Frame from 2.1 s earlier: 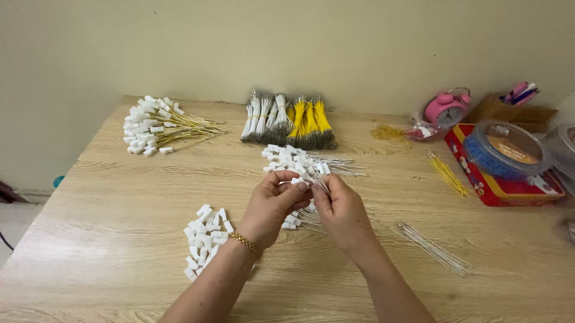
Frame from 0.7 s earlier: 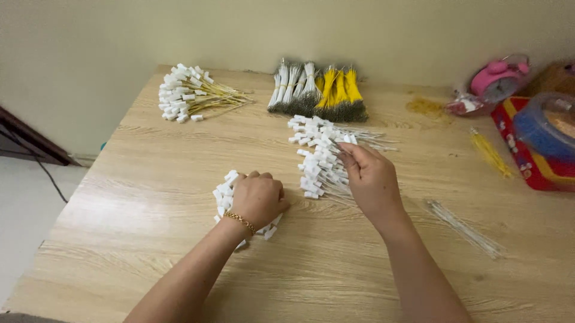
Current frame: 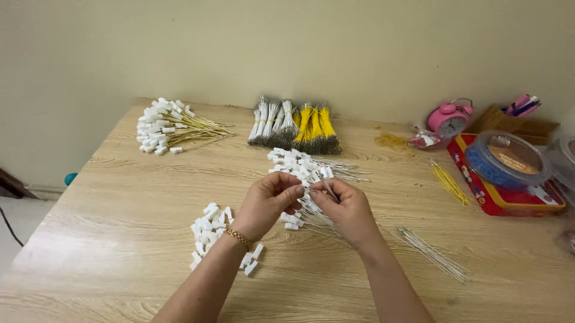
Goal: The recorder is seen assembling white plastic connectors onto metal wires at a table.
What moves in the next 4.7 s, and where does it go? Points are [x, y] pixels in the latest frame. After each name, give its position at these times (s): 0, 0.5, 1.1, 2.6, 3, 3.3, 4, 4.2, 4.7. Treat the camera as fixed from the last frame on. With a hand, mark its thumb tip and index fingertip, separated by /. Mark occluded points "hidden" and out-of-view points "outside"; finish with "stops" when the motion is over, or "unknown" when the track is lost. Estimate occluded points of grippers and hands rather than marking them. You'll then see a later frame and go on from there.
white plastic connector: hidden hidden hidden [292, 176] [309, 182] [309, 185] [301, 184] [305, 185] [306, 187]
left hand: [301, 189]/[299, 183] [292, 180]/[298, 183] [295, 181]/[299, 186] [287, 179]/[290, 172] [303, 182]/[311, 177] [304, 187]/[310, 181] [293, 174]/[300, 179] [295, 176]/[300, 180] [299, 181]/[300, 183]

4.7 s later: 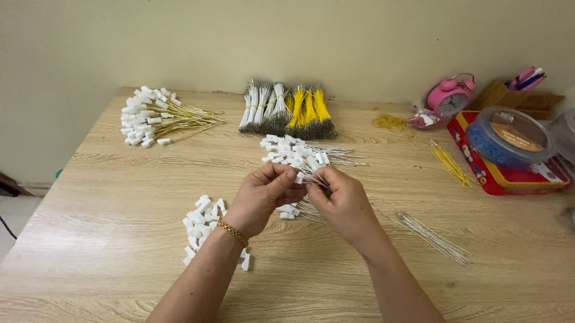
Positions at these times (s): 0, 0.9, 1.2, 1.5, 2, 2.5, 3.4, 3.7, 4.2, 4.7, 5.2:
small bunch of white wires: [318, 180] [323, 169] [327, 164] [321, 179] [322, 181] [332, 174] [321, 178] [316, 175] [316, 180] [314, 185] [302, 187]
white plastic connector: hidden hidden [273, 174] [300, 171] [300, 174] [296, 170] [294, 175] [295, 175] [297, 175] [292, 179] [292, 181]
left hand: [291, 172]/[293, 174] [249, 226]/[249, 220] [269, 182]/[276, 170] [294, 173]/[299, 171] [296, 175]/[302, 175] [294, 171]/[298, 166] [282, 164]/[291, 168] [285, 165]/[292, 169] [287, 165]/[292, 169] [283, 169]/[289, 172] [282, 170]/[287, 176]
right hand: [311, 189]/[308, 185] [319, 171]/[311, 168] [322, 166]/[319, 162] [308, 182]/[308, 181] [307, 182]/[309, 176] [317, 178]/[314, 174] [313, 181]/[309, 184] [308, 179]/[304, 182] [306, 185]/[304, 185] [307, 188]/[303, 187] [301, 187]/[300, 185]

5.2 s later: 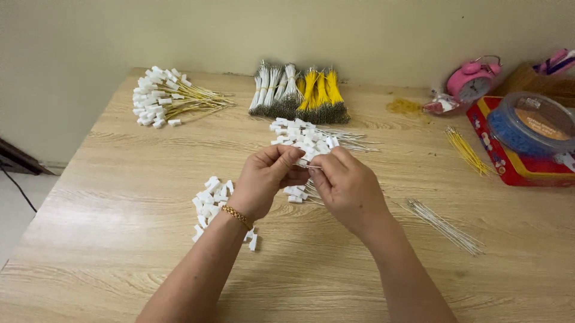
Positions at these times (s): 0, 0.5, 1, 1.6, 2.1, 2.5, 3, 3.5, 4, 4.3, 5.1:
small bunch of white wires: [314, 168] [311, 170] [323, 160] [337, 150] [332, 158] [335, 157] [328, 158] [325, 160] [326, 164] [320, 160] [321, 165]
left hand: [293, 150]/[298, 157] [290, 156]/[296, 162] [260, 193]/[254, 192] [269, 181]/[266, 178] [307, 147]/[312, 147] [301, 146]/[307, 143] [290, 139]/[301, 144] [289, 140]/[299, 146] [292, 143]/[298, 149] [298, 146]/[300, 152] [239, 182]/[235, 175]
right hand: [313, 168]/[312, 166] [310, 172]/[312, 174] [325, 164]/[316, 157] [332, 156]/[328, 153] [322, 163]/[320, 161] [324, 160]/[322, 155] [318, 161]/[322, 158] [319, 161]/[315, 158] [320, 164]/[316, 163] [319, 164]/[318, 163] [316, 165]/[316, 167]

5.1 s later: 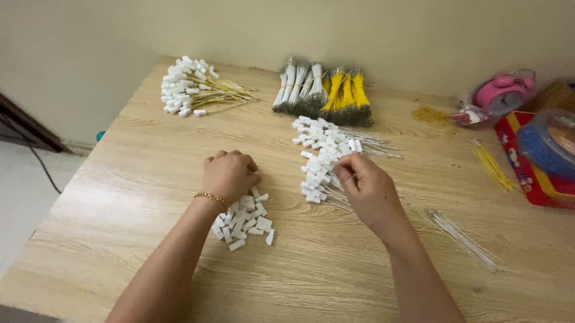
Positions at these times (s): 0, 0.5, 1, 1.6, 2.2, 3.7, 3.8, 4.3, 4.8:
bundle of white metal-tipped wires: [464, 240] [464, 240] [464, 240] [464, 240] [464, 240] [449, 235] [453, 235] [456, 227] [371, 180]
white plastic connector: hidden [313, 152] [321, 158] [326, 162] [326, 168] hidden hidden hidden hidden
white plastic connector: hidden hidden hidden hidden hidden [338, 187] [355, 176] [343, 154] [323, 142]
left hand: [257, 178]/[253, 172] [306, 141]/[311, 138] [313, 145]/[311, 153] [318, 148]/[313, 157] [321, 155]/[316, 163] [332, 195]/[333, 194] [349, 180]/[349, 181] [331, 137]/[346, 144] [311, 127]/[328, 133]
right hand: [337, 168]/[336, 171] [335, 175]/[335, 172] [340, 171]/[338, 172] [341, 170]/[338, 168] [334, 171]/[335, 175] [447, 241]/[451, 241] [450, 241]/[454, 239] [449, 224]/[439, 229] [366, 187]/[354, 196]

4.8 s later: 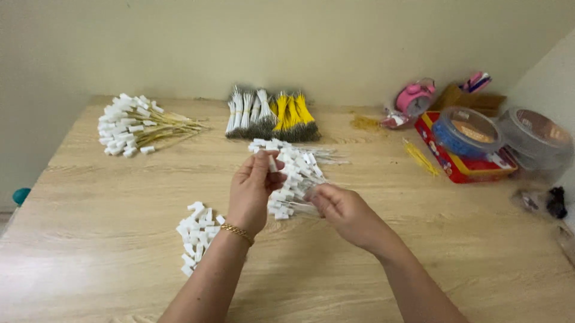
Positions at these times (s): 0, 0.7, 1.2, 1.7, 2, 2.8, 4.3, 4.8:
bundle of white metal-tipped wires: [315, 189] [329, 166] [313, 169] [307, 173] [307, 169] [301, 175] [320, 166] [316, 168]
white plastic connector: [272, 164] [289, 169] [277, 172] [279, 172] [281, 174] [284, 177] hidden hidden
left hand: [259, 152]/[275, 156] [285, 166]/[291, 168] [263, 160]/[275, 166] [264, 164]/[274, 171] [266, 165]/[275, 173] [271, 166]/[277, 178] [267, 165]/[271, 153] [269, 164]/[270, 161]
right hand: [316, 198]/[307, 208] [319, 173]/[316, 178] [300, 178]/[298, 176] [295, 182]/[295, 183] [297, 180]/[297, 181] [292, 183]/[295, 184] [302, 176]/[300, 173] [304, 174]/[298, 178]

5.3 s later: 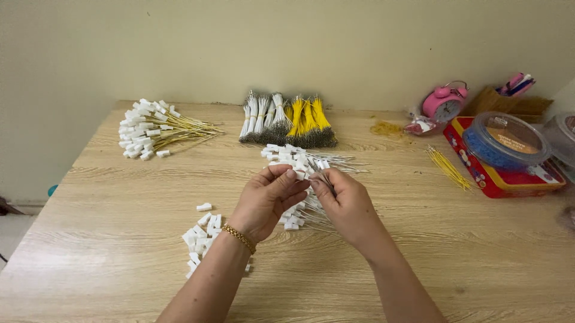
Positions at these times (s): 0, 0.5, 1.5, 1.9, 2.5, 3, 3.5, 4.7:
white plastic connector: [204, 207] [204, 207] hidden hidden [298, 176] [298, 177] [299, 179] [299, 183]
left hand: [289, 171]/[288, 170] [297, 177]/[294, 175] [207, 212]/[208, 210] [231, 188]/[229, 177] [287, 165]/[292, 172] [287, 166]/[291, 174] [288, 167]/[291, 175] [290, 171]/[289, 182]
right hand: [313, 183]/[311, 186] [313, 190]/[311, 189] [316, 179]/[317, 173] [312, 182]/[310, 179] [317, 183]/[314, 189] stops

